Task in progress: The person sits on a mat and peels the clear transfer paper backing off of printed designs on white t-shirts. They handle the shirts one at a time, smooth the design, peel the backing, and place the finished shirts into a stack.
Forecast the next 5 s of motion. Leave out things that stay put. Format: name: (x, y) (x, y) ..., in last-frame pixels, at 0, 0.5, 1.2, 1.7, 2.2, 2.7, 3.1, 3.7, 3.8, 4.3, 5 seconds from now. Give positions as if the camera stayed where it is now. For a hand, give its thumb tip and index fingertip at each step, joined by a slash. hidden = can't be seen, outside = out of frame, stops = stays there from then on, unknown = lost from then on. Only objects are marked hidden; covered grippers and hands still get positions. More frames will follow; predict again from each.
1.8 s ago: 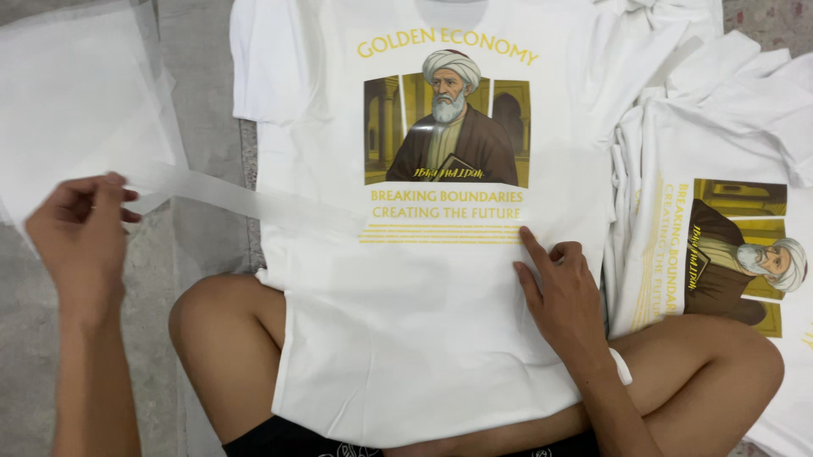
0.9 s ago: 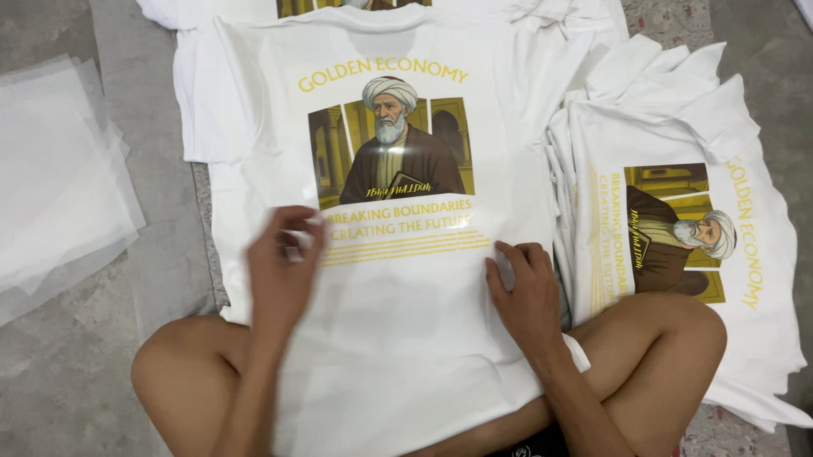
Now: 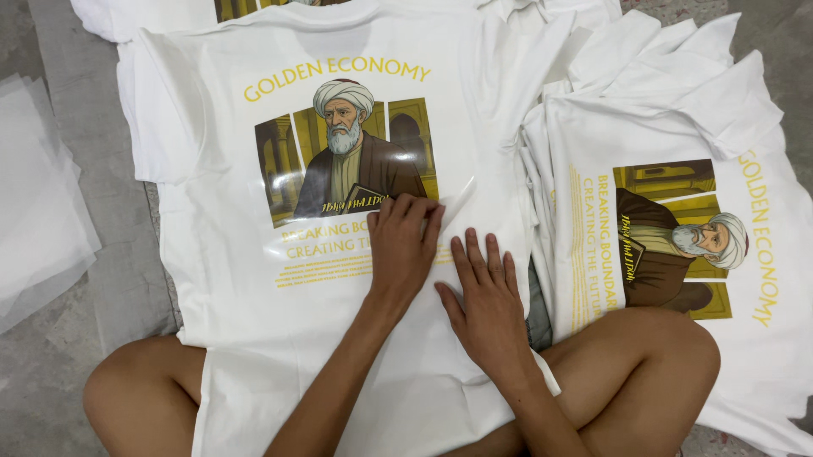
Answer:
large clear transfer sheet: (346, 150) (348, 149) (353, 147) (353, 146) (350, 147) (344, 143) (341, 134) (321, 124) (318, 124) (292, 118) (255, 113)
left hand: (442, 210)/(437, 212) (410, 192)/(407, 198) (377, 177)/(375, 182) (330, 174)/(330, 179) (311, 163)/(312, 171) (297, 140)/(297, 148) (284, 111)/(288, 124) (232, 132)/(236, 140) (226, 136)/(229, 142) (190, 142)/(198, 154) (134, 146)/(147, 156)

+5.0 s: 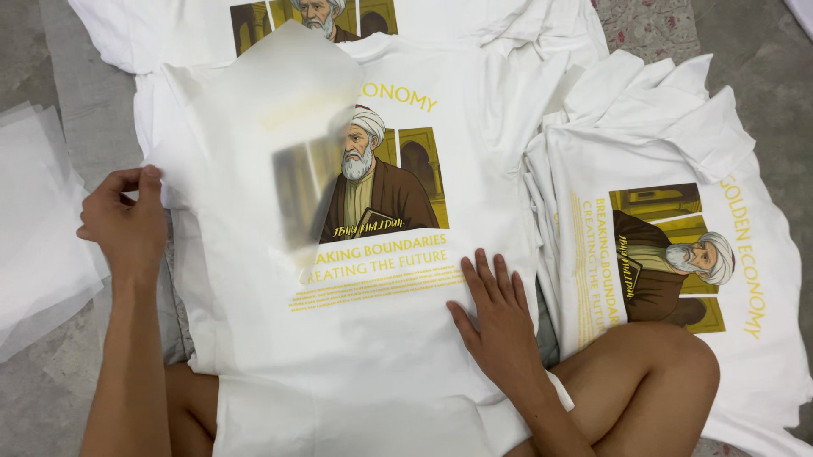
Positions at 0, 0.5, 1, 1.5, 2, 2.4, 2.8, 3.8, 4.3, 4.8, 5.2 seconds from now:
white printed t-shirt: (368, 249) (368, 249) (368, 249) (368, 249) (368, 249) (368, 249) (375, 261) (407, 358) (808, 358) (737, 289) (692, 288)
large clear transfer sheet: (264, 140) (220, 136) (187, 143) (150, 153) (54, 207) outside outside outside hidden hidden hidden
left hand: (150, 172)/(162, 182) (94, 185)/(106, 189) (39, 193)/(52, 200) outside outside (22, 376)/outside (254, 323)/(214, 300) (94, 338)/(4, 296) (651, 22)/outside (697, 76)/(682, 64) (617, 122)/(616, 103)
right hand: (452, 306)/(464, 260) (452, 306)/(465, 260) (452, 306)/(464, 260) (452, 305)/(463, 259) (455, 307)/(466, 263) (496, 292)/(504, 263) (519, 248)/(542, 230) (645, 373)/(701, 311) outside (682, 456)/outside (709, 419)/(723, 421)

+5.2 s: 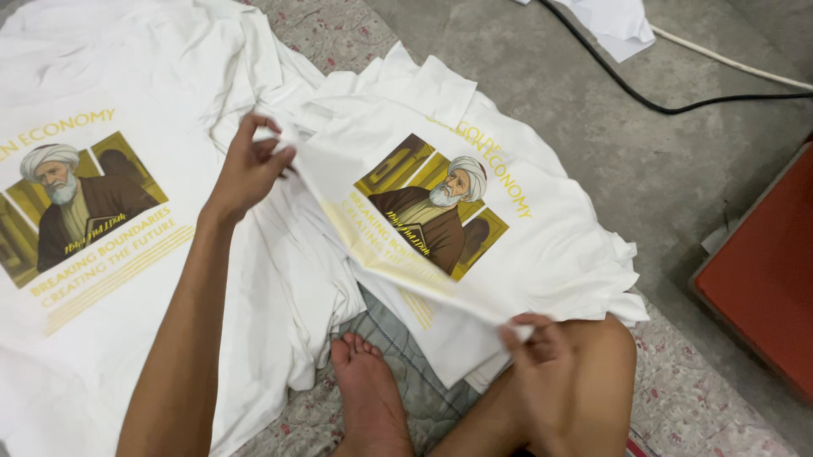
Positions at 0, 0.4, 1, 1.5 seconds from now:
white printed t-shirt: (426, 235) (576, 98) (437, 215) (438, 217)
left hand: (290, 145)/(274, 133) outside (290, 144)/(280, 144) (278, 194)/(268, 170)
right hand: (505, 328)/(513, 323) (734, 248)/(777, 271) (475, 349)/(486, 342) (455, 363)/(481, 340)

